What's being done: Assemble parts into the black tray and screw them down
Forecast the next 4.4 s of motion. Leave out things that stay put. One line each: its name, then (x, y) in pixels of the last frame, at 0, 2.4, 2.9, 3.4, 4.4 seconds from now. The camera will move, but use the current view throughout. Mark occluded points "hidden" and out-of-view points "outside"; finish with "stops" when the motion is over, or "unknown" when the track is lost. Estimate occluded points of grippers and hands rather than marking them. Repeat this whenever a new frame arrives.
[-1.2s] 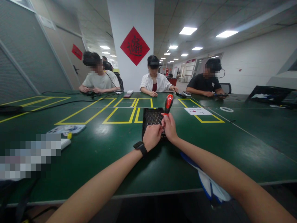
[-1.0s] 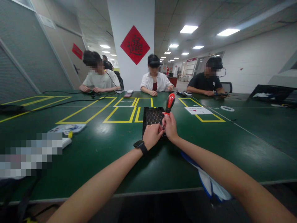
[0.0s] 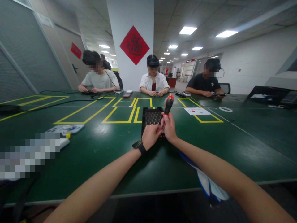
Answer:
red and black screwdriver: (167, 112) (160, 111) (162, 111) (160, 110) (164, 112)

